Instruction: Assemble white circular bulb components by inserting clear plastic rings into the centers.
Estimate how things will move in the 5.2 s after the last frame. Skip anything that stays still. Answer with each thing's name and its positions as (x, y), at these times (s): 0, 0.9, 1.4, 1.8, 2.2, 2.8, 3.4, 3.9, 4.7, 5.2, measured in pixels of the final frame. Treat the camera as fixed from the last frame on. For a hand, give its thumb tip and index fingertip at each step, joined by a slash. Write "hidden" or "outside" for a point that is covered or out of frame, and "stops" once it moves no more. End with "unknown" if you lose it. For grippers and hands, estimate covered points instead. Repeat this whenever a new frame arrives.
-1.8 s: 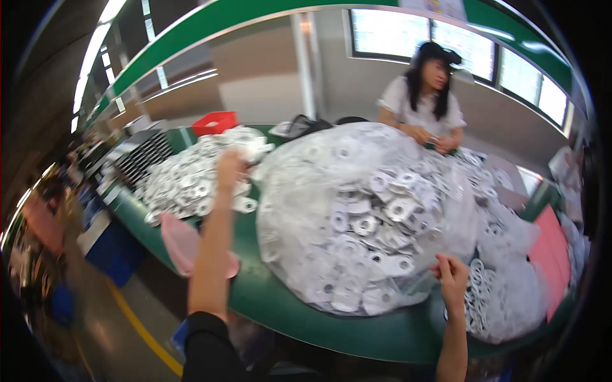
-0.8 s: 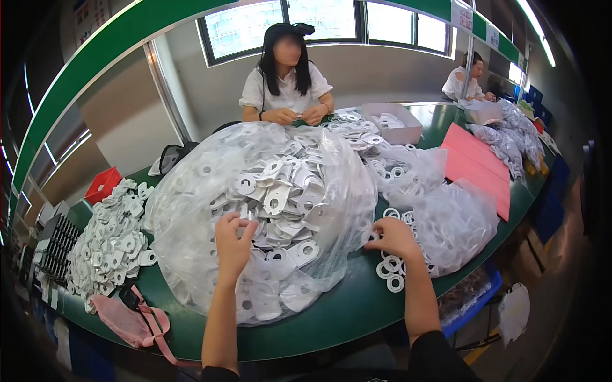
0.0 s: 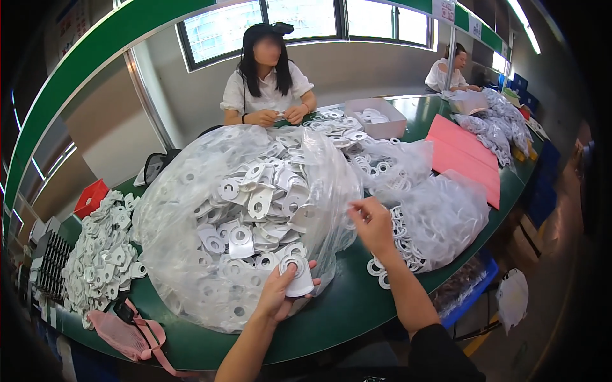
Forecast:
white plastic plate with round hole: (295, 274) (300, 265) (280, 261) (295, 264) (313, 275) (311, 278) (313, 284) (310, 260) (311, 276) (308, 263)
wide white plastic ring: (293, 266) (297, 259) (278, 255) (292, 257) (314, 266) (313, 269) (316, 276) (304, 257) (306, 275) (309, 256)
thin white plastic ring: hidden (357, 214) (300, 258) (312, 254) (315, 266) (313, 269) (316, 276) (304, 257) (306, 275) (309, 256)
left hand: (293, 264)/(300, 256) (300, 272)/(303, 255) (291, 262)/(282, 252) (304, 272)/(294, 254) (313, 286)/(315, 261) (315, 279)/(316, 264) (307, 272)/(305, 274) (302, 266)/(303, 259) (297, 266)/(297, 268) (311, 273)/(296, 251)
right hand: (349, 217)/(352, 209) (359, 210)/(354, 203) (321, 259)/(310, 257) (319, 246)/(317, 244) (318, 253)/(316, 250) (315, 259)/(315, 255) (314, 265)/(314, 264) (315, 250)/(310, 247) (310, 264)/(309, 262) (309, 252)/(321, 254)

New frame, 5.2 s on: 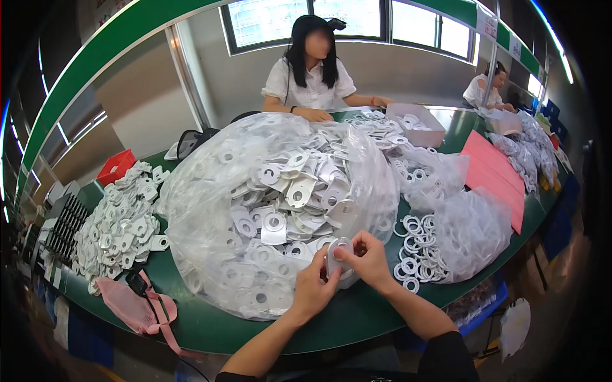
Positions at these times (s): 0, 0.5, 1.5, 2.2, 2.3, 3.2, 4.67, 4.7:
white plastic plate with round hole: hidden hidden hidden (308, 255) (321, 261) (324, 270) (332, 264) (334, 265)
wide white plastic ring: hidden hidden hidden hidden hidden (322, 262) (333, 256) (335, 257)
thin white plastic ring: hidden hidden hidden hidden hidden (398, 231) (334, 255) (335, 256)
left hand: (339, 269)/(327, 246) (333, 270)/(327, 238) (238, 226)/(245, 218) (289, 237)/(311, 233) (295, 240)/(330, 239) (320, 255)/(334, 259) (335, 266)/(337, 253) (336, 267)/(338, 254)
right hand: (340, 249)/(350, 251) (349, 246)/(358, 256) (394, 211)/(393, 211) (380, 233)/(386, 226) (384, 232)/(390, 225) (392, 231)/(400, 229) (350, 246)/(351, 246) (350, 245)/(349, 244)

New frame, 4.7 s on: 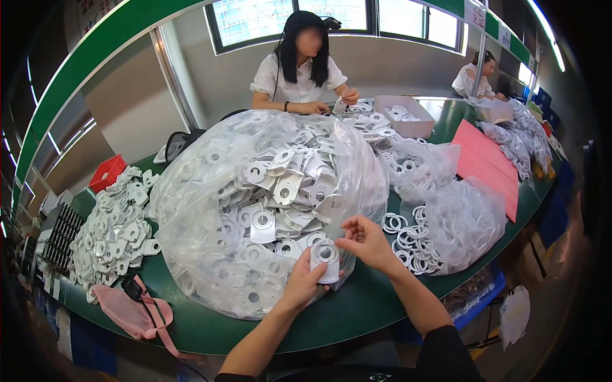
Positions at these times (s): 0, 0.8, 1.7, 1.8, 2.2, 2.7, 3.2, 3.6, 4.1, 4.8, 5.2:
white plastic plate with round hole: (325, 261) (331, 278) (331, 270) (330, 269) (324, 249) (324, 250) (222, 216) hidden hidden hidden hidden
wide white plastic ring: (325, 252) (334, 270) (332, 268) (331, 268) (320, 245) (324, 244) (220, 211) hidden hidden hidden hidden
thin white plastic ring: (325, 251) (334, 270) (332, 268) (331, 268) (320, 245) (324, 244) (220, 211) hidden hidden hidden hidden
white plastic plate with round hole: (263, 225) (263, 225) (263, 225) (263, 225) (263, 225) (263, 225) (263, 225) (263, 225) (262, 227) (322, 260) (323, 259)
left hand: (327, 263)/(329, 249) (325, 262)/(324, 267) (325, 260)/(326, 265) (324, 261)/(321, 264) (322, 256)/(315, 244) (328, 261)/(320, 240) (224, 226)/(216, 223) (89, 209)/(83, 208) (271, 234)/(251, 216) (325, 264)/(324, 247) (317, 251)/(326, 245)
right hand: (339, 240)/(339, 239) (333, 258)/(335, 257) (334, 257)/(329, 254) (334, 258)/(329, 255) (331, 243)/(329, 242) (333, 250)/(337, 243) (348, 235)/(349, 238) (350, 227)/(351, 229) (390, 234)/(388, 225) (379, 240)/(379, 233) (367, 257)/(366, 241)

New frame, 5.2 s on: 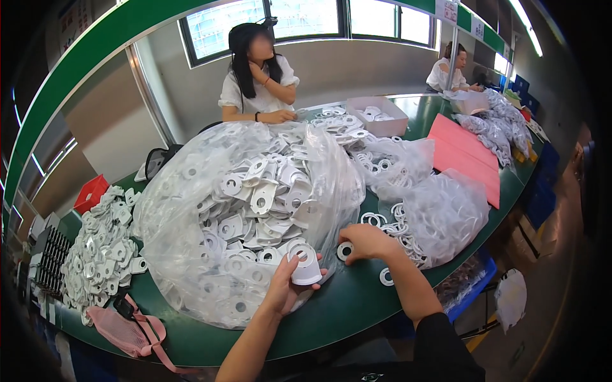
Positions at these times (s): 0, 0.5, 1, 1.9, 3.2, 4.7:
white plastic plate with round hole: (304, 265) (304, 268) (294, 263) (305, 263) (310, 270) (324, 262)
wide white plastic ring: (346, 251) (304, 260) (292, 256) (303, 254) (312, 261) (319, 265)
thin white plastic ring: hidden hidden hidden (402, 209) (312, 260) (320, 264)
left hand: (297, 257)/(306, 251) (295, 259)/(308, 253) (294, 257)/(299, 253) (307, 267)/(307, 250) (311, 271)/(310, 256) (313, 258)/(314, 261)
right hand: (349, 259)/(346, 243) (312, 269)/(306, 254) (363, 220)/(370, 218) (400, 201)/(395, 195) (313, 248)/(310, 244) (324, 249)/(323, 250)

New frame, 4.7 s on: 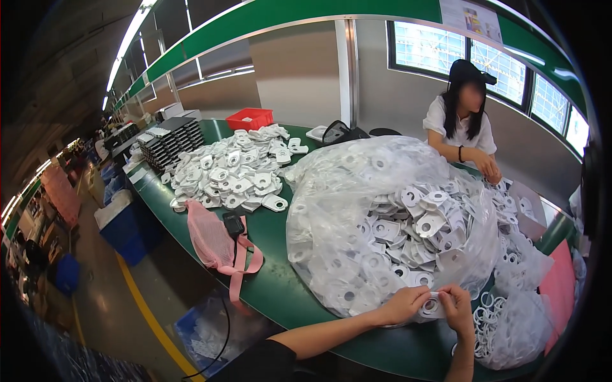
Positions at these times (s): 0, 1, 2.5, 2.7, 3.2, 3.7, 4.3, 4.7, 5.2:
wide white plastic ring: (429, 305) (432, 291) hidden hidden hidden hidden hidden hidden hidden
thin white plastic ring: (429, 305) (432, 291) hidden hidden hidden hidden hidden hidden hidden
white plastic plate with round hole: hidden hidden hidden hidden (401, 214) (413, 303) (418, 292) stops
wide white plastic ring: hidden hidden hidden (458, 313) (480, 293) (421, 293) (419, 286) stops
thin white plastic ring: hidden hidden hidden hidden hidden hidden (484, 288) (426, 286) (425, 288)
left hand: (429, 296)/(425, 299) (424, 304)/(427, 282) (368, 176)/(373, 169) (397, 204)/(408, 197) (402, 219)/(402, 212) (417, 289)/(426, 288) (418, 299)/(425, 285) (412, 304)/(423, 285) (416, 295)/(424, 287)
right hand: (442, 295)/(440, 295) (433, 288)/(438, 292) (485, 283)/(490, 276) (474, 298)/(479, 295) (472, 298)/(482, 286) (431, 299)/(439, 284) (482, 291)/(484, 288) (432, 304)/(431, 295) (431, 309)/(428, 300)

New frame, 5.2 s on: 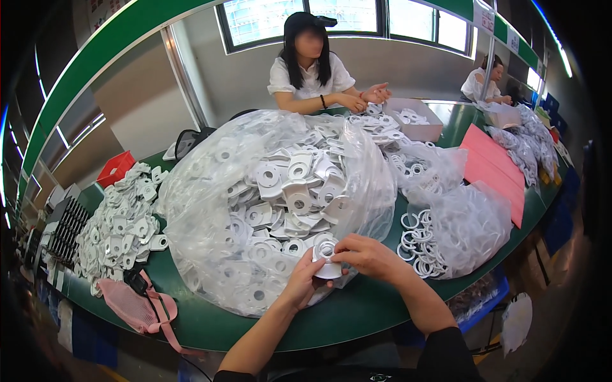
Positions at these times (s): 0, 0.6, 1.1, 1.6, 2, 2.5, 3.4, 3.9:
white plastic plate with round hole: (327, 258) (327, 260) (331, 266) (343, 269) (340, 255) (352, 261) (344, 266) (339, 256)
wide white plastic ring: (326, 249) (327, 251) (334, 259) (345, 265) (339, 246) (351, 262) (337, 268) (340, 250)
thin white plastic ring: (327, 250) (328, 250) (334, 259) (344, 265) (338, 246) (350, 262) (337, 268) (340, 250)
left hand: (324, 260)/(329, 247) (326, 260)/(331, 247) (333, 269)/(334, 250) (340, 261)/(334, 259) (333, 253)/(330, 252) (339, 257)/(348, 259) (325, 260)/(328, 266) (337, 264)/(333, 252)
right hand: (349, 265)/(338, 260) (343, 264)/(337, 260) (341, 250)/(336, 244) (348, 254)/(350, 254) (348, 242)/(345, 243) (354, 249)/(352, 248) (342, 258)/(343, 254) (338, 246)/(346, 251)

